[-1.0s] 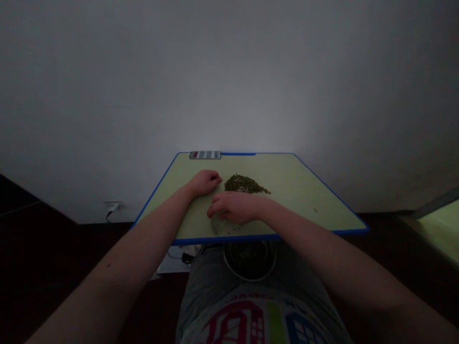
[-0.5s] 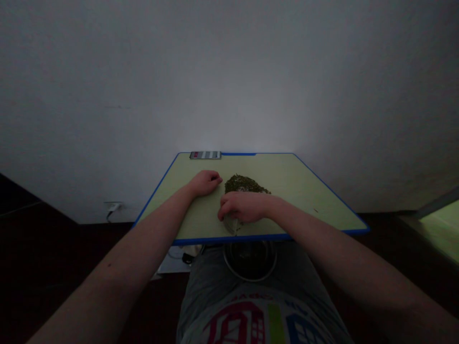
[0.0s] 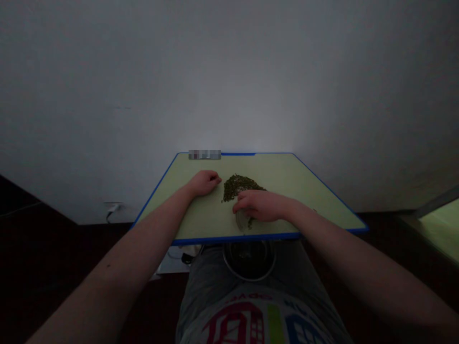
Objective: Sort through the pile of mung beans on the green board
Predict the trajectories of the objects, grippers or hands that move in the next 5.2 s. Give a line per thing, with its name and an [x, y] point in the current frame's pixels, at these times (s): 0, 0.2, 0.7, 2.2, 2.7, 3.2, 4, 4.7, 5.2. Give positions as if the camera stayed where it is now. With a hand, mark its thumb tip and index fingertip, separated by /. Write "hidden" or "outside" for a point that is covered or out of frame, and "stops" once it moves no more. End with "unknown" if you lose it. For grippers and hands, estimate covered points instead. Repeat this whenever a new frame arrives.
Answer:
clear plastic protractor: [242, 219] [244, 214] [265, 216] [276, 222] [276, 225] [274, 224] [272, 223] [271, 225] [255, 226]
right hand: [248, 212]/[234, 214] [252, 210]/[239, 206] [274, 216]/[261, 205] [283, 224]/[273, 213] [284, 225]/[275, 215] [284, 224]/[274, 214] [282, 223]/[273, 213] [279, 226]/[269, 215] [265, 226]/[254, 216]

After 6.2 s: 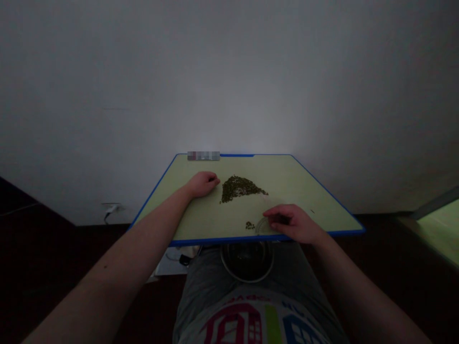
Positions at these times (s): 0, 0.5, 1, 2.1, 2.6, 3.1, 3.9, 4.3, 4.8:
clear plastic protractor: [265, 226] [265, 225] [261, 212] [263, 226] [262, 222] [261, 226] [261, 226] [262, 227] [260, 220]
right hand: [273, 225]/[264, 217] [274, 225]/[266, 216] [271, 215]/[262, 204] [273, 227]/[263, 217] [272, 223]/[263, 213] [271, 227]/[261, 217] [272, 226]/[262, 216] [271, 227]/[262, 217] [270, 222]/[261, 212]

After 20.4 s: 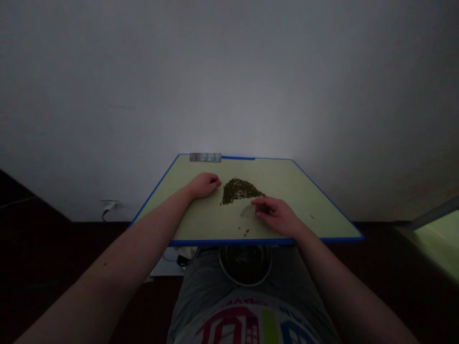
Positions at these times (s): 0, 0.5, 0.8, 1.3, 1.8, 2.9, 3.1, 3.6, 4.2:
clear plastic protractor: [250, 212] [247, 225] [251, 228] [258, 230] [253, 223] [252, 229] [255, 230] [246, 209] [238, 185]
right hand: [260, 214]/[252, 204] [257, 225]/[247, 215] [262, 229]/[251, 219] [268, 232]/[259, 221] [262, 224]/[253, 215] [262, 230]/[252, 220] [264, 230]/[255, 220] [256, 212]/[249, 204] [240, 186]/[235, 180]

